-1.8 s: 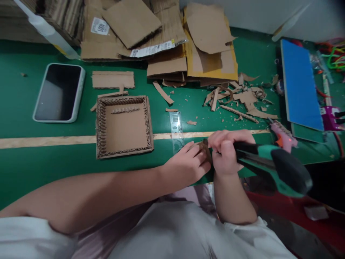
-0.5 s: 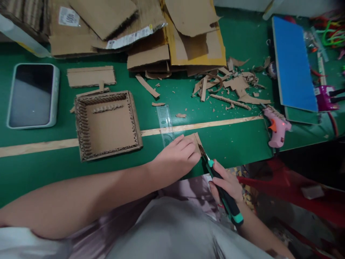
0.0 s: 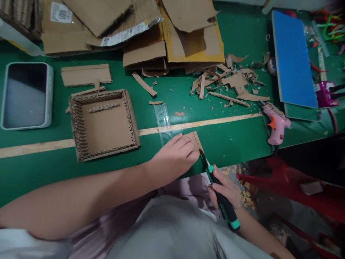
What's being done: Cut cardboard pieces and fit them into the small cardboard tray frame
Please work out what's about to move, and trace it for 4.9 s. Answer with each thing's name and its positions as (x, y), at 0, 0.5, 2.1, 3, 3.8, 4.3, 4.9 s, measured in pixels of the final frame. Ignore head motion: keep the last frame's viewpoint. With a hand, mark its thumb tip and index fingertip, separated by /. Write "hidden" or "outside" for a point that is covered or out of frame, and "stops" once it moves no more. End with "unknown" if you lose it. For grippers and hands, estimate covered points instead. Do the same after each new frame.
black and green utility knife: (220, 193) hidden (226, 206) (222, 201) (230, 209) (224, 198) (224, 189)
left hand: (191, 157)/(190, 157) (191, 156)/(190, 157) (192, 160)/(196, 156) (192, 159)/(195, 156) (189, 154)/(194, 151) stops

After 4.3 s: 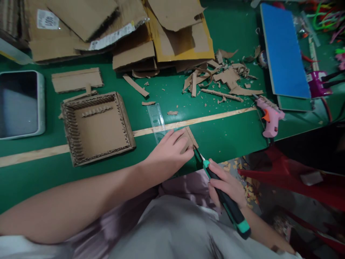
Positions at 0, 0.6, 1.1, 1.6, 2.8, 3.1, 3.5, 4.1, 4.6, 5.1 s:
black and green utility knife: (220, 193) (220, 184) (221, 187) (223, 194) (211, 167) (211, 166) (208, 168) (208, 164) (209, 168) (208, 168)
right hand: (211, 183)/(208, 183) (210, 176)/(207, 175) (209, 179)/(208, 177) (211, 184)/(210, 182) (198, 159)/(195, 153) (200, 159)/(197, 153) (198, 160)/(195, 156) (198, 157)/(193, 152) (199, 159)/(196, 153) (199, 161)/(195, 153)

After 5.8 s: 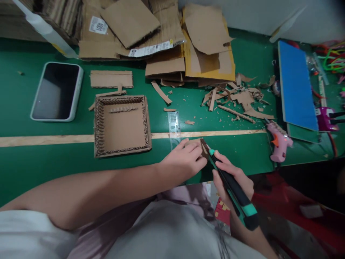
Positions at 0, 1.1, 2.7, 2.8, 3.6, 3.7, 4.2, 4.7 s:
black and green utility knife: (227, 182) (224, 190) hidden (235, 192) (225, 184) (224, 185) (227, 201) (233, 219)
small square cardboard piece: (197, 146) (197, 145) (198, 146) (198, 145) (193, 144) (191, 143) (189, 142) (189, 139)
right hand: (211, 172)/(213, 161) (212, 180)/(216, 175) unknown

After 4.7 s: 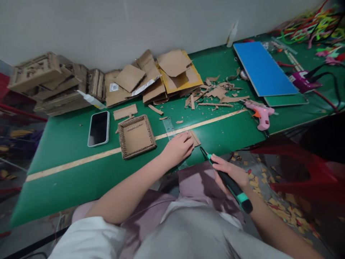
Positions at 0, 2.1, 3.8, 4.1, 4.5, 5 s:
black and green utility knife: (226, 180) hidden hidden hidden (217, 143) (226, 143)

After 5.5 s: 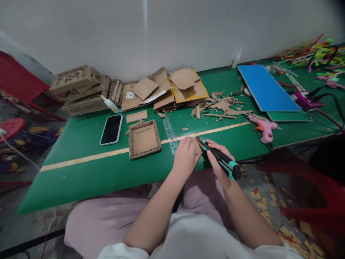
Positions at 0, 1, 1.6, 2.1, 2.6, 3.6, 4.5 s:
black and green utility knife: (219, 158) (219, 168) (234, 173) (216, 157) (220, 166) (234, 185) (219, 156)
right hand: (209, 152)/(209, 146) (208, 160)/(204, 157) (220, 166)/(219, 161) (206, 154)/(205, 147) (210, 162)/(209, 156) (222, 179)/(220, 172) (208, 153)/(206, 148)

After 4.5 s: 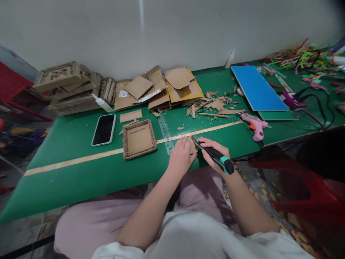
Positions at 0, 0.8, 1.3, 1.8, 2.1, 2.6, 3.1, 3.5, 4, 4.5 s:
black and green utility knife: (214, 154) (218, 159) (221, 167) (244, 158) (230, 133) (210, 133) (208, 138) (212, 143) (219, 150) (224, 158)
right hand: (203, 151)/(201, 147) (207, 156)/(204, 151) (209, 163)/(206, 157) (225, 150)/(228, 148) (215, 127)/(215, 126) (201, 125)/(201, 134) (198, 131)/(198, 138) (202, 136)/(201, 143) (211, 145)/(208, 151) (216, 154)/(213, 159)

